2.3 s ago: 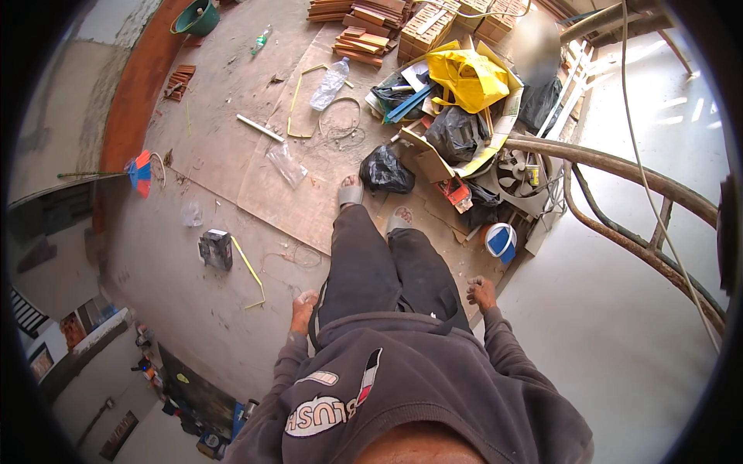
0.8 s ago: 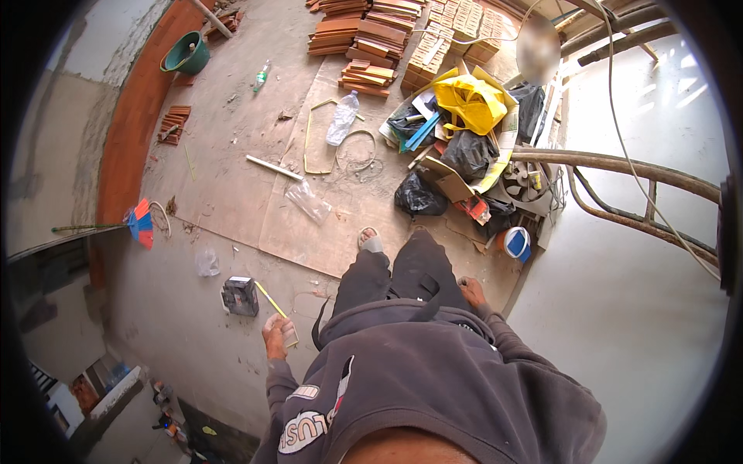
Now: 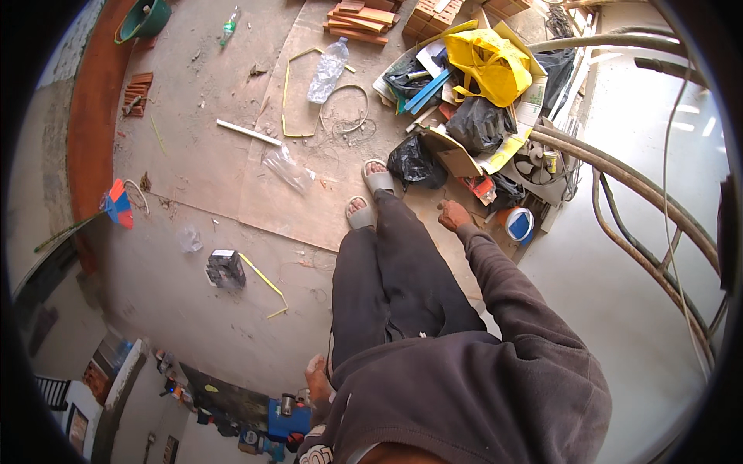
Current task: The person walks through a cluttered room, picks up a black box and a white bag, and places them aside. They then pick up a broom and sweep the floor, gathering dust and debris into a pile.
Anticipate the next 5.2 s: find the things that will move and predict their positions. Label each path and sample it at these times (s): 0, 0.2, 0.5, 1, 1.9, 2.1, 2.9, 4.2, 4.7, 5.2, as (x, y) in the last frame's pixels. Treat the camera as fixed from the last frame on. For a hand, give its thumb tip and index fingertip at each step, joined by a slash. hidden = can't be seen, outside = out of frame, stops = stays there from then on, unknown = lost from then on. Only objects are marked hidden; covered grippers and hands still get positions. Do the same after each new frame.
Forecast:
small black plastic bag: (416, 161) (416, 161) (416, 161) (416, 161) (361, 150) (360, 147) (494, 116) (494, 116) (494, 116) hidden
left hand: (322, 359)/(322, 355) (338, 367)/(340, 363) (350, 380)/(354, 377) (343, 383)/(347, 382) (322, 367)/(324, 364) (313, 357)/(317, 354) (298, 324)/(298, 318) (297, 350)/(301, 343) (317, 351)/(323, 343) (339, 345)/(344, 337)
right hand: (443, 215)/(440, 207) (439, 206)/(435, 200) (430, 196)/(428, 194) (416, 188)/(417, 185) (392, 174)/(382, 162) (409, 167)/(395, 151) (479, 214)/(471, 205) (418, 222)/(409, 215) (389, 182)/(384, 179) (299, 179)/(300, 177)

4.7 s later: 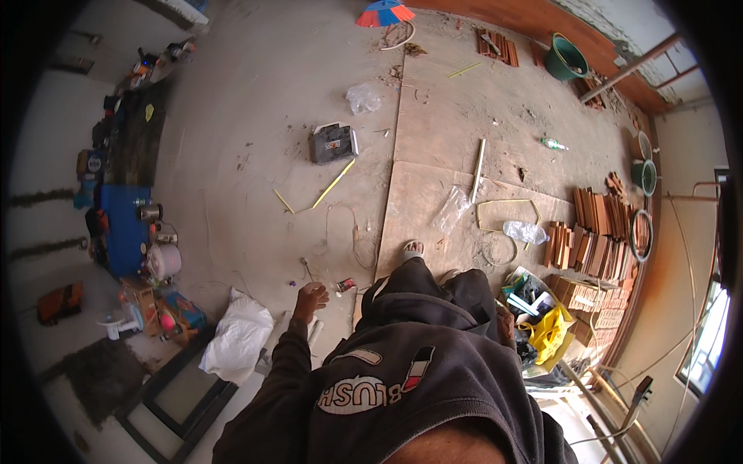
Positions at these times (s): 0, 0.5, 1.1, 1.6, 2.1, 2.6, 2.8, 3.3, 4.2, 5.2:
left hand: (323, 286)/(323, 286) (337, 307)/(339, 307) (365, 314)/(366, 315) (392, 290)/(389, 293) (347, 274)/(347, 277) (327, 221)/(327, 227) (347, 194)/(344, 202) (359, 152)/(348, 162) (353, 169)/(341, 177) (348, 169)/(339, 177)
right hand: (495, 312)/(493, 307) (500, 256)/(496, 253) (514, 221)/(508, 220) (523, 166)/(516, 165) (490, 158)/(485, 157) (462, 102)/(456, 103) (429, 72)/(423, 74) (366, 95)/(364, 98) (347, 132)/(348, 124) (347, 153)/(346, 153)

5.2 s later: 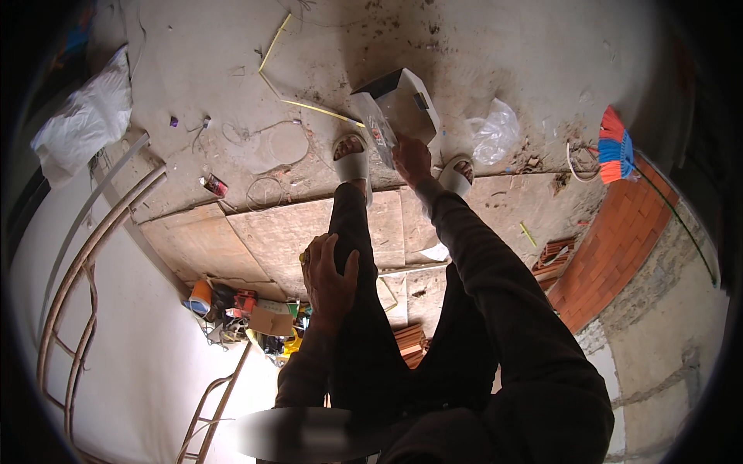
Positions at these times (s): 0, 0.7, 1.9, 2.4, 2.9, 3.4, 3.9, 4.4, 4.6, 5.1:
black BOSS cardboard box: (396, 114) (392, 183) (383, 412) (314, 405) (290, 400) (259, 389) (283, 362) (303, 356) (295, 345) (295, 345)
left hand: (354, 255)/(336, 238) (332, 235)/(318, 219) (355, 447)/(321, 403) (296, 440)/(276, 407) (289, 437)/(273, 408) (272, 433)/(263, 405) (296, 390)/(295, 378) (312, 378)/(319, 369) (315, 370)/(328, 360) (332, 363)/(340, 353)
right hand: (395, 147)/(396, 143) (446, 257)/(440, 250) outside (290, 454)/(277, 458) (249, 441)/(245, 442) (222, 425)/(221, 425) (186, 353)/(189, 350) (226, 311)/(229, 302) (233, 323)/(237, 315) (239, 347)/(243, 342)

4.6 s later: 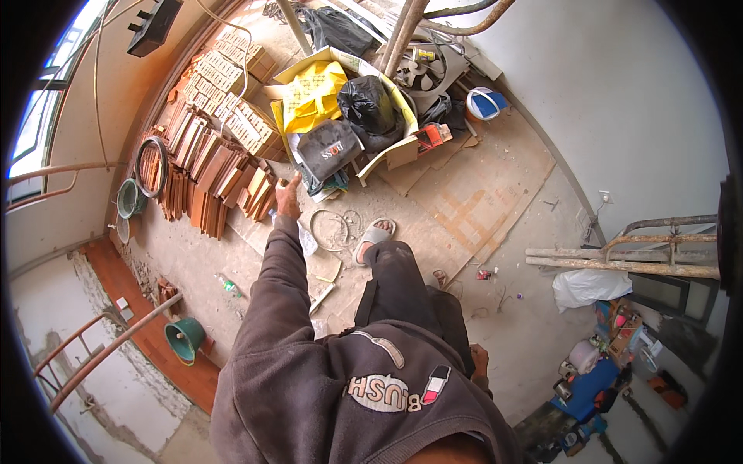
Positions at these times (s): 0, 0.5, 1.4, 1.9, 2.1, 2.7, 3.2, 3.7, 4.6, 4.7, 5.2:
left hand: (301, 176)/(288, 181) (311, 240)/(306, 239) (323, 195)/(321, 192) (345, 177)/(346, 173) (368, 197)/(365, 194) (415, 228)/(410, 223) (457, 262)/(452, 256) (455, 249)/(450, 248) (585, 289)/(580, 279) (584, 297)/(579, 288) (631, 281)/(629, 268)
right hand: (471, 353)/(468, 347) (467, 346)/(463, 340) (394, 371)/(395, 373) (402, 354)/(404, 349) (423, 351)/(424, 346) (423, 358)/(425, 354) (401, 370)/(405, 365) (479, 364)/(479, 360) (501, 377)/(501, 374) (517, 381)/(518, 377) (551, 386)/(551, 383)

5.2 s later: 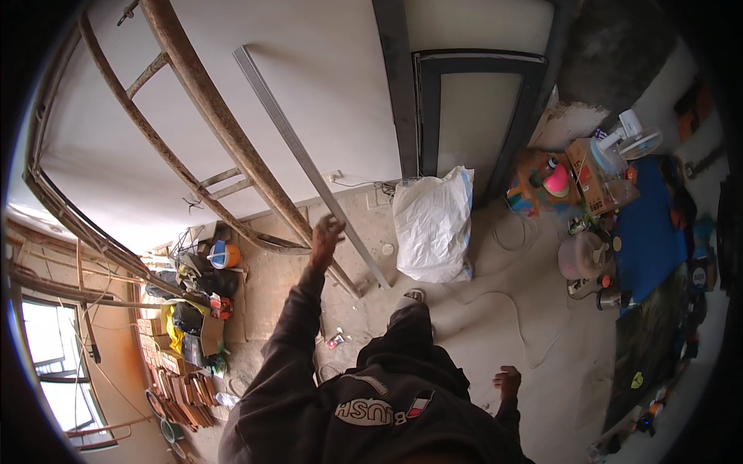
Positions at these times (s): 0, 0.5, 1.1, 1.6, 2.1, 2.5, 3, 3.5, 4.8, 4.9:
long gray metal bar: (315, 176) (313, 179) (494, 217) (577, 287) (579, 337) (570, 350) (568, 357) (576, 357) (605, 354) (602, 353)
white woven sack: (434, 226) (434, 226) (434, 226) (434, 226) (434, 226) (434, 226) (440, 226) (440, 235) (420, 283) (404, 299)
left hand: (341, 223)/(336, 215) (308, 133)/(300, 141) (475, 242)/(465, 219) (469, 239)/(467, 219) (417, 208)/(406, 191) (421, 203)/(413, 182) (425, 215)/(418, 208) (422, 247)/(419, 245) (406, 298)/(400, 286) (387, 316)/(381, 306)
right hand: (503, 373)/(502, 369) (464, 401)/(462, 404) (521, 252)/(531, 224) (647, 292)/(643, 264) (635, 335)/(637, 329) (617, 362)/(620, 358) (627, 367)/(626, 366) (628, 365)/(622, 365) (639, 350)/(641, 338) (637, 346)/(639, 333)

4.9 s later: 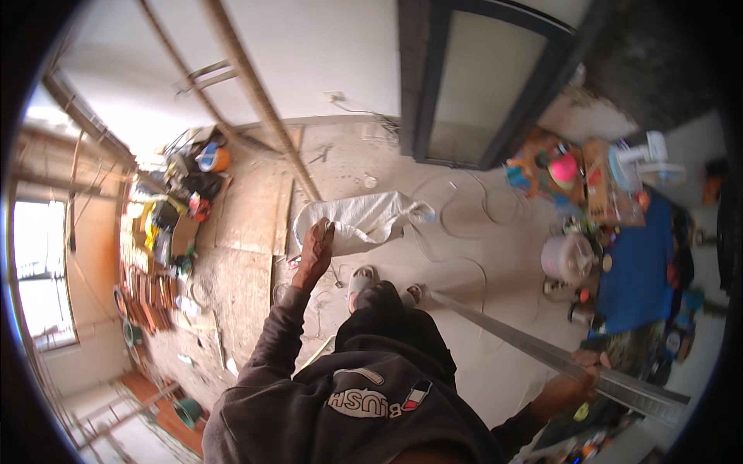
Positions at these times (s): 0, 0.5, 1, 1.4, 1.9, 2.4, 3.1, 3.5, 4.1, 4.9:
long gray metal bar: (555, 357) (476, 299) (199, 227) (125, 187) (122, 126) (131, 116) (125, 119) (124, 114) (124, 108) (130, 108)
white woven sack: (358, 222) (253, 287) (219, 327) (214, 334) (189, 296) (145, 237) (146, 185) (174, 194) (159, 182) (151, 137)
left hand: (332, 232)/(329, 220) (239, 296)/(241, 296) (209, 347)/(218, 352) (202, 366)/(212, 366) (173, 326)/(184, 329) (143, 262)/(150, 263) (149, 197)/(153, 200) (169, 207)/(172, 212) (168, 195)/(169, 197) (169, 142)/(171, 143)
right hand: (596, 367)/(603, 354) (558, 291)/(562, 248) (83, 207)/(118, 134) (74, 167)/(88, 138) (111, 118)/(121, 105) (123, 108)/(132, 101) (119, 113)/(128, 103) (118, 111)/(127, 102) (118, 106)/(130, 94) (122, 108)/(135, 99)

